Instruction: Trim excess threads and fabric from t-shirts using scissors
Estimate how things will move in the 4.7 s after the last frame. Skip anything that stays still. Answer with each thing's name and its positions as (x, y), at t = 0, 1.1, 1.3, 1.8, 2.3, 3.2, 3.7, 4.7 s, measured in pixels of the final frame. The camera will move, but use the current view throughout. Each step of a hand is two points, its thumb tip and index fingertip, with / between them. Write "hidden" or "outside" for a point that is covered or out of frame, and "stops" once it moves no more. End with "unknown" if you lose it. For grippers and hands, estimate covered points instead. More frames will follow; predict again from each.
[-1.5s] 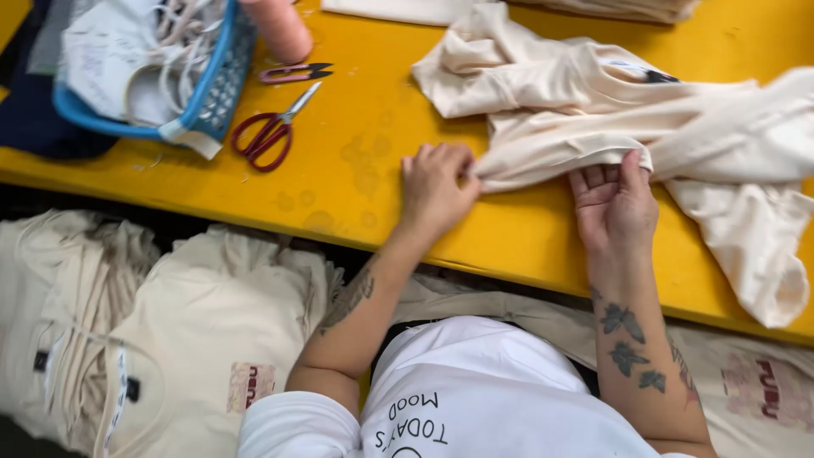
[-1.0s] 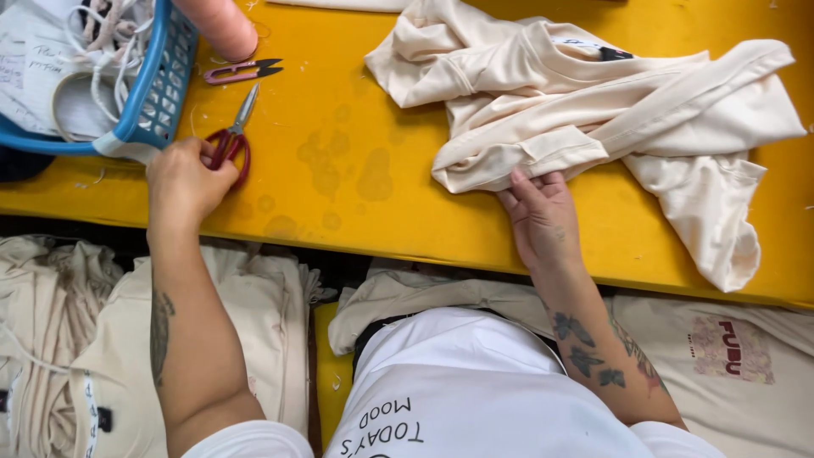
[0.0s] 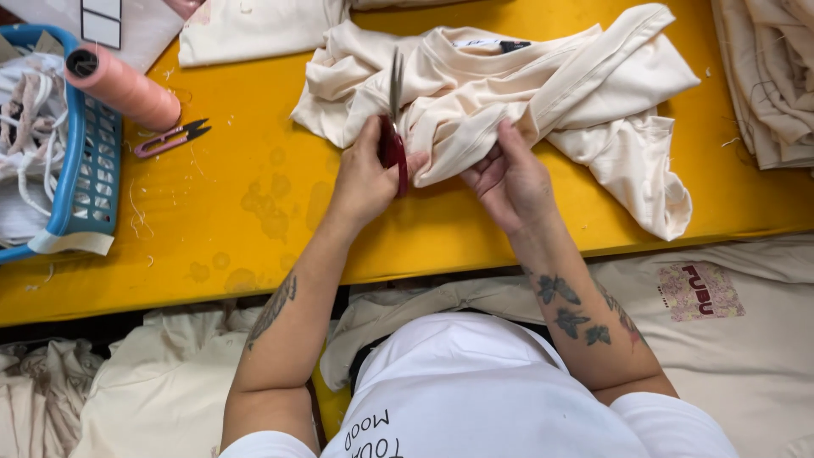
red-handled scissors: (394, 127) (388, 199) (391, 195) (395, 194) (396, 193) (394, 194) (403, 189) (397, 196)
left hand: (429, 152)/(392, 137) (374, 226)/(373, 186) (376, 221)/(377, 182) (375, 221)/(381, 184) (369, 218)/(376, 197) (372, 220)/(376, 199) (379, 218)/(385, 191) (376, 228)/(381, 198)
right hand: (509, 120)/(486, 119) (442, 181)/(449, 166) (441, 180)/(446, 166) (440, 184)/(446, 169) (452, 173)/(458, 158) (459, 169)/(466, 157) (448, 178)/(460, 163) (442, 184)/(455, 164)

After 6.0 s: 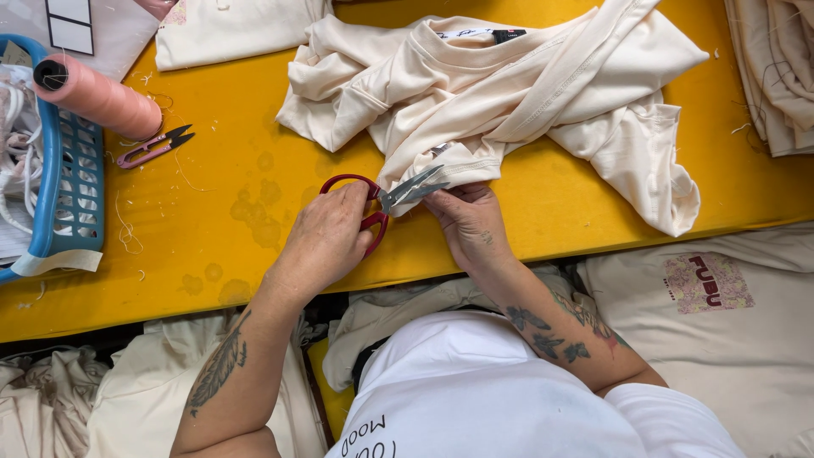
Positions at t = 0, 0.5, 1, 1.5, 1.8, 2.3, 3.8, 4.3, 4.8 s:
red-handled scissors: (384, 202) (379, 202) (378, 202) (379, 199) (383, 200) (373, 189) (371, 210) (371, 211) (364, 214)
left hand: (361, 228)/(366, 205) (355, 230)/(361, 208) (352, 227)/(358, 209) (355, 225)/(362, 202) (357, 227)/(365, 206) (363, 219)/(360, 197) (347, 238)/(354, 203) (342, 239)/(352, 211) (356, 231)/(352, 215)
right hand: (424, 190)/(434, 166) (423, 192)/(435, 168) (421, 194)/(432, 175) (434, 188)/(444, 172) (425, 192)/(435, 177) (450, 173)/(454, 158) (418, 199)/(427, 182) (419, 198)/(427, 182) (453, 165)/(437, 159)

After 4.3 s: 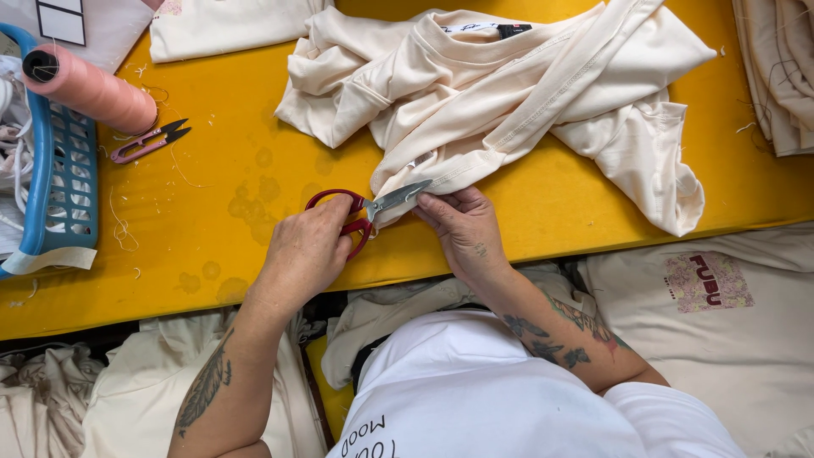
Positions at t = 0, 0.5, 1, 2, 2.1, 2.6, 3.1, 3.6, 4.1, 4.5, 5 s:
cream FUBU t-shirt: (491, 95) (490, 96) (485, 98) (457, 136) (457, 139) (458, 137) (459, 135) (463, 134) stops
red-handled scissors: (370, 210) (363, 214) (273, 215) (372, 183) (373, 182) (374, 186) (399, 167) (408, 166) (408, 161) (421, 155) (422, 153)
left hand: (341, 239)/(351, 210) (356, 231)/(351, 215) (290, 227)/(275, 208) (363, 225)/(364, 180) (364, 221)/(363, 181) (354, 219)/(362, 181) (366, 199)/(379, 161) (370, 193)/(386, 162) (376, 191)/(385, 164) (390, 186)/(401, 153) (388, 184)/(398, 156)
right hand: (419, 198)/(428, 181) (454, 165)/(438, 158) (549, 66)/(551, 49) (513, 124)/(524, 116) (536, 116)/(544, 101) (453, 157)/(462, 141) (451, 157)/(462, 141) (450, 157)/(462, 141) (474, 139)/(483, 127) (470, 142)/(480, 128) (500, 120)/(505, 107)

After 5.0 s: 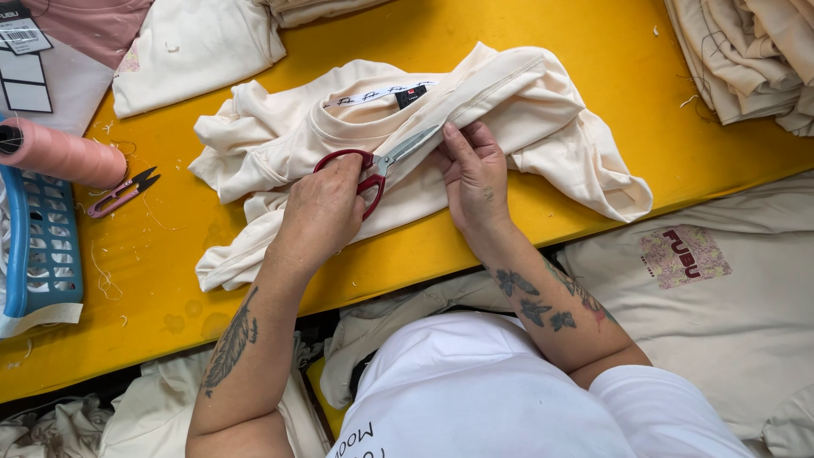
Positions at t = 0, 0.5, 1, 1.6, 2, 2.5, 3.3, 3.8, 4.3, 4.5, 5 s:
cream FUBU t-shirt: (418, 144) (419, 143) (420, 143) (421, 145) (420, 145) (424, 145) (423, 145) (422, 147) (413, 155) (397, 184) (405, 193)
red-handled scissors: (379, 165) (394, 154) (391, 155) (408, 144) (405, 146) (418, 136) (423, 133) (389, 124) (246, 171) (196, 206) (203, 223)
left hand: (351, 200)/(357, 171) (366, 188)/(372, 153) (362, 188)/(370, 156) (380, 177)/(387, 147) (377, 179)/(385, 150) (390, 170)/(401, 138) (398, 168)/(406, 135) (378, 163)/(382, 127) (256, 196)/(235, 176) (208, 231)/(188, 211) (224, 239)/(200, 227)
right hand: (445, 124)/(449, 111) (439, 134)/(447, 120) (461, 114)/(465, 102) (456, 120)/(465, 106) (483, 102)/(490, 84) (472, 111)/(480, 97) (483, 105)/(491, 87) (475, 104)/(495, 72) (476, 247)/(464, 237) (538, 276)/(525, 270) (551, 226)/(543, 225)

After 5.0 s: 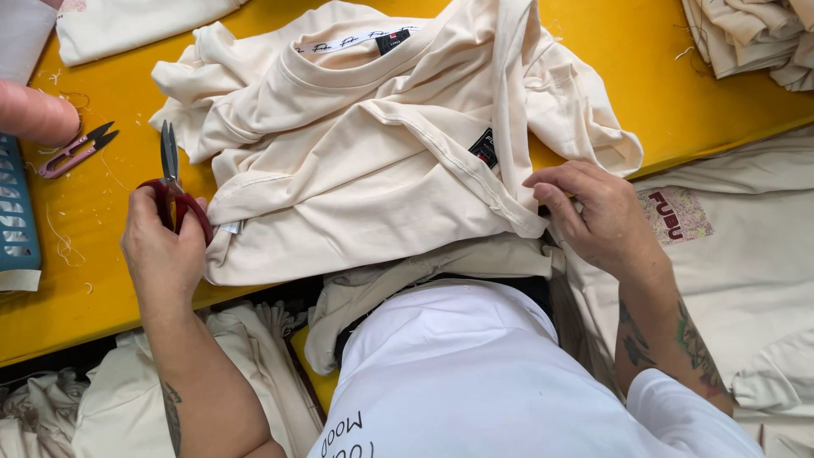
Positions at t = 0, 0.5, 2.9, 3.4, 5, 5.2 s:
cream FUBU t-shirt: (388, 153) (396, 146) (360, 154) (339, 157) (312, 163) (312, 163)
red-handled scissors: (172, 187) (195, 233) (128, 240) stops
left hand: (195, 203)/(167, 190) (213, 255)/(190, 229) (37, 66)/outside (481, 172)/(487, 151) (152, 148)/(163, 139) (74, 157)/(68, 155)
right hand: (540, 186)/(531, 185) (600, 219)/(608, 195) unknown

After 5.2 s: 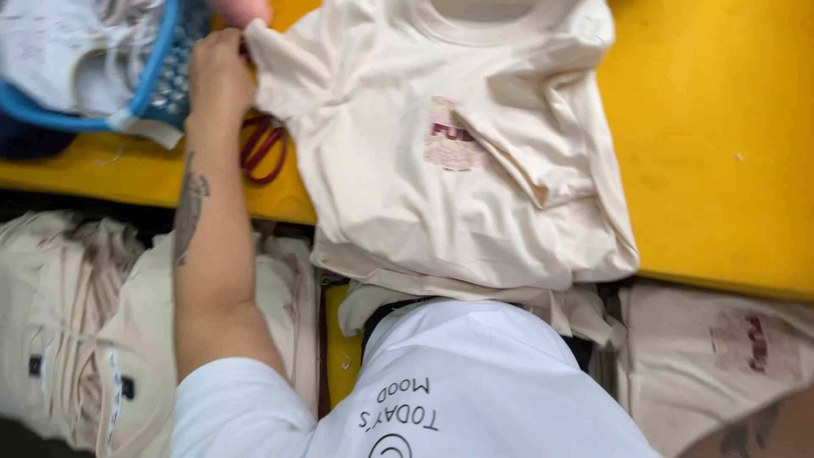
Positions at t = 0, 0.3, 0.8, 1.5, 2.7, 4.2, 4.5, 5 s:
cream FUBU t-shirt: (458, 146) (458, 146) (473, 138) (474, 138) (456, 129) (457, 145) (447, 147) (447, 154)
pink thread snips: (233, 68) (235, 77) (548, 184) (536, 160) (488, 119) (521, 110) (533, 109) hidden
left hand: (245, 54)/(241, 50) (235, 93)/(222, 85) (530, 188)/(554, 164) (529, 179)/(539, 143) (489, 141)/(496, 118) (512, 131)/(515, 121) (530, 137)/(535, 128) (259, 107)/(235, 80)

